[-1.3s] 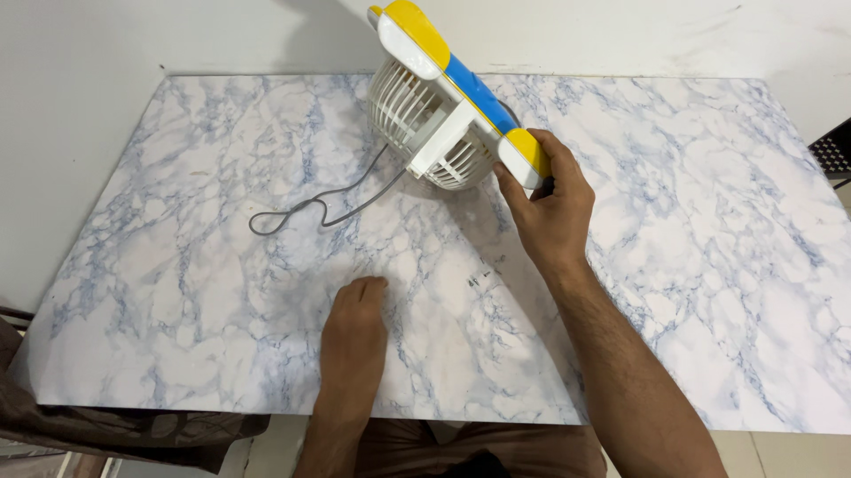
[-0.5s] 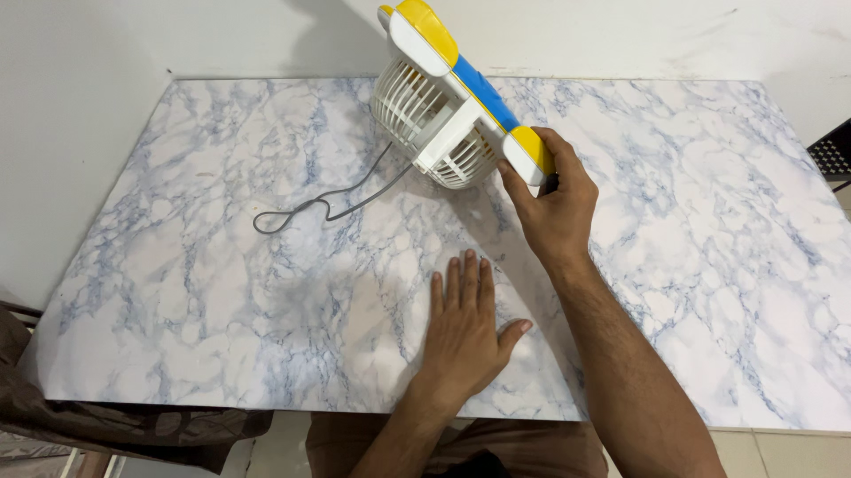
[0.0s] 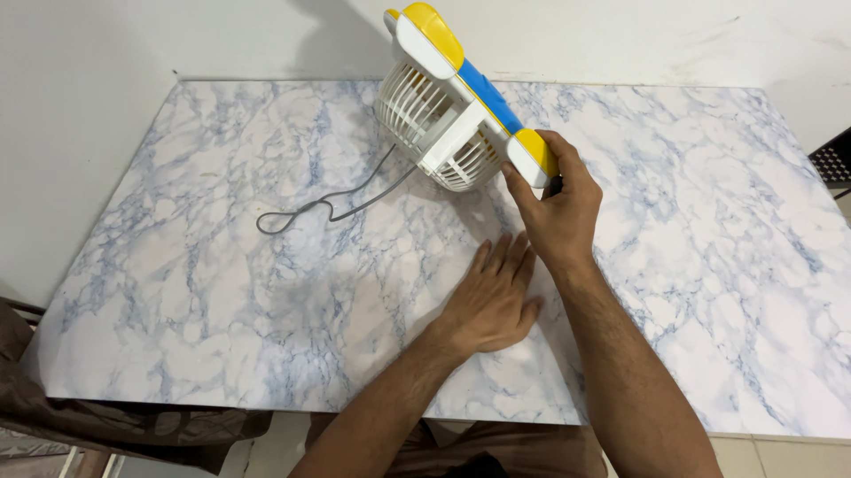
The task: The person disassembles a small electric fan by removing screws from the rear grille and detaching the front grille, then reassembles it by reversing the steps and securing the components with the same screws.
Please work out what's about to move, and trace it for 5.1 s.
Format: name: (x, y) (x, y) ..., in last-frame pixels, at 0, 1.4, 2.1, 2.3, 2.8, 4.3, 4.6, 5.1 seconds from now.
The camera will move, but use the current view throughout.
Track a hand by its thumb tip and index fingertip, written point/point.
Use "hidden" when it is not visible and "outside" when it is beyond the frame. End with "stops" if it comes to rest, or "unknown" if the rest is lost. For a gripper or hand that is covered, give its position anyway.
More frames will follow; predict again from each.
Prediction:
yellow and white electric fan: (452, 110) (397, 164) (380, 182) (373, 184) (373, 182) (369, 186) (372, 170) (388, 160)
black-handled screwdriver: (552, 187) (520, 249) (526, 258) (526, 262) (534, 272) hidden hidden hidden
left hand: (541, 297)/(526, 241) (312, 216)/(298, 210) (284, 220)/(289, 193) (273, 221)/(283, 192) (262, 223)/(264, 183) (305, 186)/(230, 153) (321, 149)/(246, 98) (308, 114)/(285, 63)
right hand: (508, 169)/(541, 133) (515, 172)/(500, 168) (493, 183)/(480, 187) (485, 194)/(481, 195) (494, 186)/(485, 170) (496, 181)/(481, 190) (476, 200)/(469, 210) (467, 222)/(486, 187)

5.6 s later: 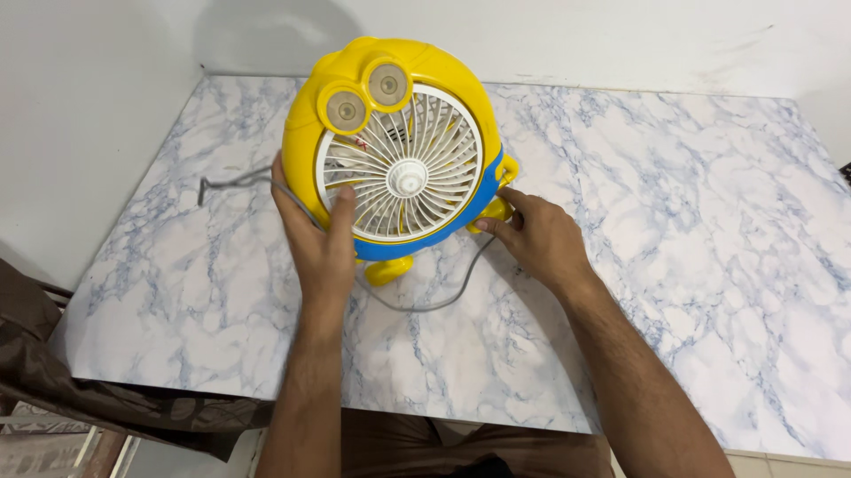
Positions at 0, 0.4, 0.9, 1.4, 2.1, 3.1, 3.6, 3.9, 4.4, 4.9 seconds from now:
black-handled screwdriver: hidden hidden (530, 206) (512, 209) hidden (526, 203) stops
round white grille cap: (408, 178) (408, 178) (408, 178) (408, 178) (408, 178) (405, 191) (405, 196) stops
left hand: (350, 193)/(287, 148) (371, 233)/(294, 177) (365, 222)/(299, 176) (359, 230)/(291, 196) (376, 240)/(298, 210) stops
right hand: (478, 227)/(498, 192) (476, 226)/(499, 189) (524, 214)/(520, 186) (517, 213)/(509, 203) (465, 204)/(478, 198) (424, 222)/(403, 197) (429, 210)/(412, 180) (410, 213)/(425, 176) (404, 215)/(417, 179) (401, 212)/(417, 177)

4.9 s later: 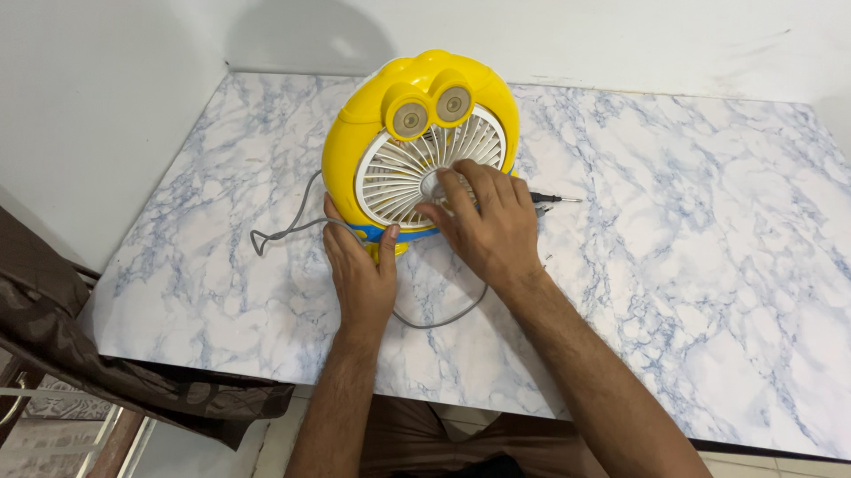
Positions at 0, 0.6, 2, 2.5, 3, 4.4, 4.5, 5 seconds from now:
right hand: (427, 205)/(445, 171) (430, 200)/(441, 173) (439, 220)/(424, 195) (441, 213)/(425, 196) (444, 211)/(423, 187) (441, 205)/(430, 180) (455, 210)/(425, 184) (432, 222)/(415, 201)

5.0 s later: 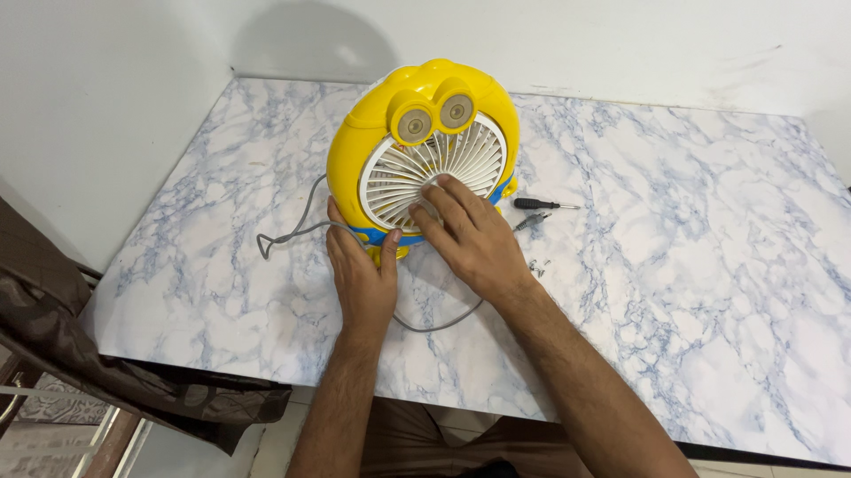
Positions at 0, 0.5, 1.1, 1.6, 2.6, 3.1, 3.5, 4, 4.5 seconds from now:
round white grille cap: (439, 186) (459, 203) hidden hidden (560, 246) (560, 246) (560, 246) (560, 246) hidden
left hand: (399, 233)/(333, 202) (403, 235)/(325, 207) (369, 227)/(345, 222) (376, 231)/(331, 210) (394, 235)/(334, 205) (398, 240)/(336, 206) (395, 244)/(352, 205) (384, 237)/(328, 205) (394, 237)/(354, 204)
right hand: (435, 227)/(419, 206) (458, 222)/(469, 201) (533, 241)/(552, 237) (513, 212)/(530, 185) (434, 205)/(460, 204) (444, 203)/(467, 190) (451, 204)/(480, 156) (418, 241)/(413, 204) (521, 177)/(547, 149)

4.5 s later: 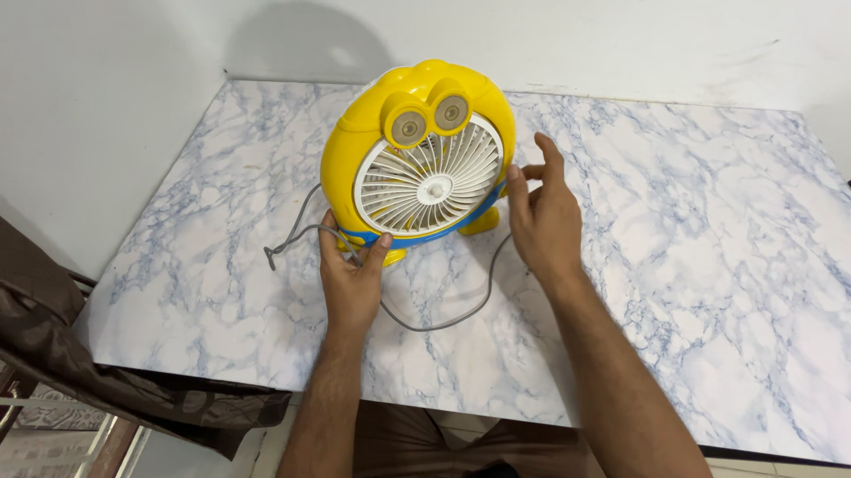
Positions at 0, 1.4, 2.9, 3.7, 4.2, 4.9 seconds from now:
yellow and white electric fan: (418, 161) (428, 182) (426, 230) (422, 234) (421, 230) (421, 215)
left hand: (387, 237)/(345, 204) (378, 248)/(338, 216) (367, 269)/(316, 227) (416, 310)/(340, 264) (410, 305)/(340, 251) (390, 286)/(327, 233)
right hand: (515, 174)/(540, 143) (568, 161)/(514, 155) (506, 223)/(494, 194) (488, 273)/(492, 181) (478, 242)/(491, 174) (525, 188)/(495, 160)

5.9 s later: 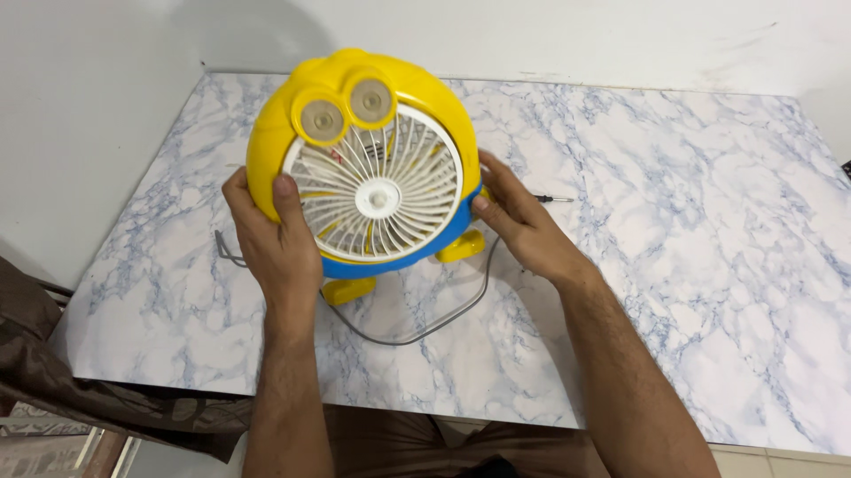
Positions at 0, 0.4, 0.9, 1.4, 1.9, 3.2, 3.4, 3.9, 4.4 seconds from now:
yellow and white electric fan: (368, 170) (362, 155) (360, 139) (352, 151) (344, 174) (350, 143) (350, 146) (349, 147) (350, 153)
left hand: (283, 179)/(261, 169) (267, 154)/(260, 135) (255, 149)/(261, 133) (353, 210)/(311, 162) (369, 225)/(333, 204) (315, 233)/(324, 197) (323, 233)/(333, 202) stops
right hand: (478, 199)/(477, 156) (471, 209)/(469, 193) (462, 232)/(474, 207) (427, 243)/(440, 219) (420, 257)/(408, 233) (484, 200)/(449, 185) (481, 197)/(448, 184) (475, 200)/(444, 190) (469, 202)/(439, 190)

